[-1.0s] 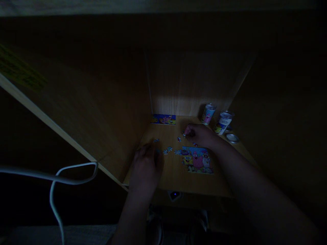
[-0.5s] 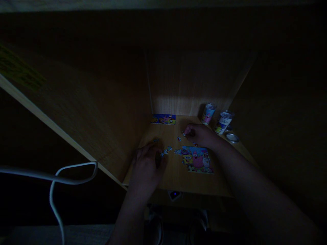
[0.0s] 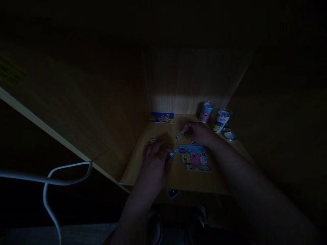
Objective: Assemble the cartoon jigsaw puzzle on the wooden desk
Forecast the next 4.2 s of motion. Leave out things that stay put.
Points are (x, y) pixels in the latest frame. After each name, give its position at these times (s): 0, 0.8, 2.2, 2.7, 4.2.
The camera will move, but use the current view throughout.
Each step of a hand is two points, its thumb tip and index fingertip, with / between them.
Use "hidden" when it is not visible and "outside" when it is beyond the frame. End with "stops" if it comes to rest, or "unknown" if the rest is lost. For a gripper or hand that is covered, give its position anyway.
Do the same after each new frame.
small turquoise jigsaw piece: (172, 155) (176, 153) (175, 157) (175, 157) (180, 161)
left hand: (169, 158)/(172, 153) (172, 156)/(175, 153) (175, 161)/(175, 156) (174, 160)/(175, 156) (175, 162)/(179, 160)

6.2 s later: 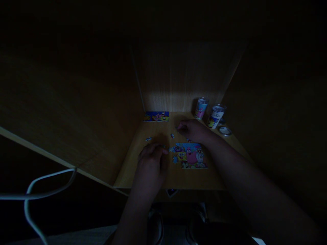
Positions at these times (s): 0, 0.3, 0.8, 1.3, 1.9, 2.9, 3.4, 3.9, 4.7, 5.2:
left hand: (162, 155)/(168, 155) (162, 155)/(168, 155) (162, 155)/(168, 155) (175, 163)/(174, 158) (174, 163)/(174, 157) (173, 161)/(175, 157) stops
right hand: (181, 131)/(178, 132) (180, 131)/(179, 132) (180, 131)/(178, 132) (178, 132)/(176, 133) (202, 104)/(199, 116) (183, 126)/(178, 124) (182, 128)/(180, 127) (182, 131)/(181, 129) (182, 131)/(181, 130) (176, 132)/(175, 131)

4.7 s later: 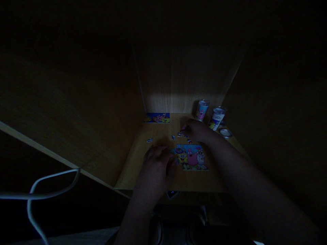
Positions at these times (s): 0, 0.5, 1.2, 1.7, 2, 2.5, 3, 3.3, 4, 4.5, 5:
small blue patterned jigsaw piece: (181, 131) (175, 133) (176, 144) (178, 151) (178, 151) hidden hidden hidden hidden hidden hidden
right hand: (182, 132)/(182, 131) (177, 133)/(176, 132) (177, 145)/(176, 141) (188, 162)/(181, 153) (187, 162)/(181, 153) (186, 162)/(180, 152) (185, 161)/(180, 153) (185, 161)/(180, 153) (185, 162)/(180, 153) (181, 157)/(179, 150) (181, 158)/(179, 151)

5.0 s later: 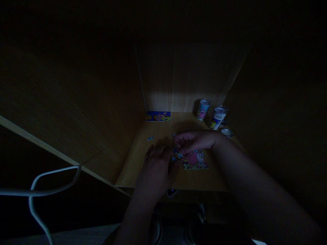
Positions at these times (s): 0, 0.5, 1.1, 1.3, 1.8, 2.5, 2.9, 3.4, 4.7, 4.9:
small turquoise jigsaw piece: (173, 159) (176, 165) (179, 174) stops
left hand: (176, 162)/(175, 159) (175, 162)/(175, 159) (174, 162)/(175, 159) (175, 161)/(175, 159) (175, 163)/(176, 159) (167, 156)/(170, 156) (165, 152)/(164, 152) (180, 177)/(179, 172) (160, 156)/(166, 154) (169, 161)/(173, 159)
right hand: (182, 157)/(180, 150) (182, 160)/(179, 153) (182, 160)/(179, 155) (181, 156)/(179, 151) (182, 115)/(187, 124) (186, 113)/(188, 123) (188, 115)/(189, 124) (187, 114)/(191, 124) (185, 116)/(189, 125) (185, 116)/(189, 125)

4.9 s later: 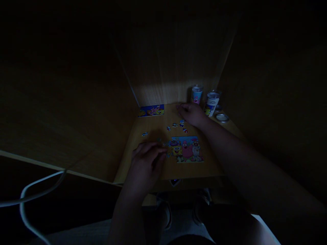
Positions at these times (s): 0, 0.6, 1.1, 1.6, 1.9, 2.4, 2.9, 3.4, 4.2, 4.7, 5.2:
left hand: (163, 154)/(167, 152) (146, 158)/(156, 144) (161, 154)/(164, 148) (163, 156)/(165, 155) (163, 156)/(164, 156) (164, 155)/(165, 152) (164, 151)/(167, 149) (167, 150)/(170, 147) (162, 154)/(174, 149) (162, 154)/(175, 150) (166, 153)/(174, 150)
right hand: (176, 107)/(182, 116) (175, 110)/(182, 118) (174, 111)/(181, 118) (172, 113)/(180, 120) (171, 114)/(179, 121) (170, 116)/(179, 123) (169, 118)/(176, 125) stops

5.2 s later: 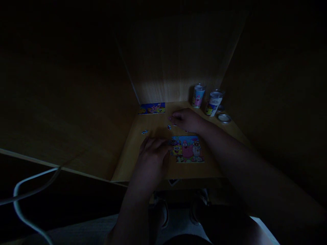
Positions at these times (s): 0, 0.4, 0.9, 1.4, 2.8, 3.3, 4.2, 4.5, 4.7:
left hand: (165, 152)/(174, 149) (165, 152)/(174, 149) (166, 152)/(175, 150) (167, 152)/(174, 150) (171, 152)/(176, 152) stops
right hand: (169, 119)/(178, 124) (173, 121)/(180, 126) (172, 123)/(178, 128) (171, 123)/(178, 128) (172, 126)/(176, 129) stops

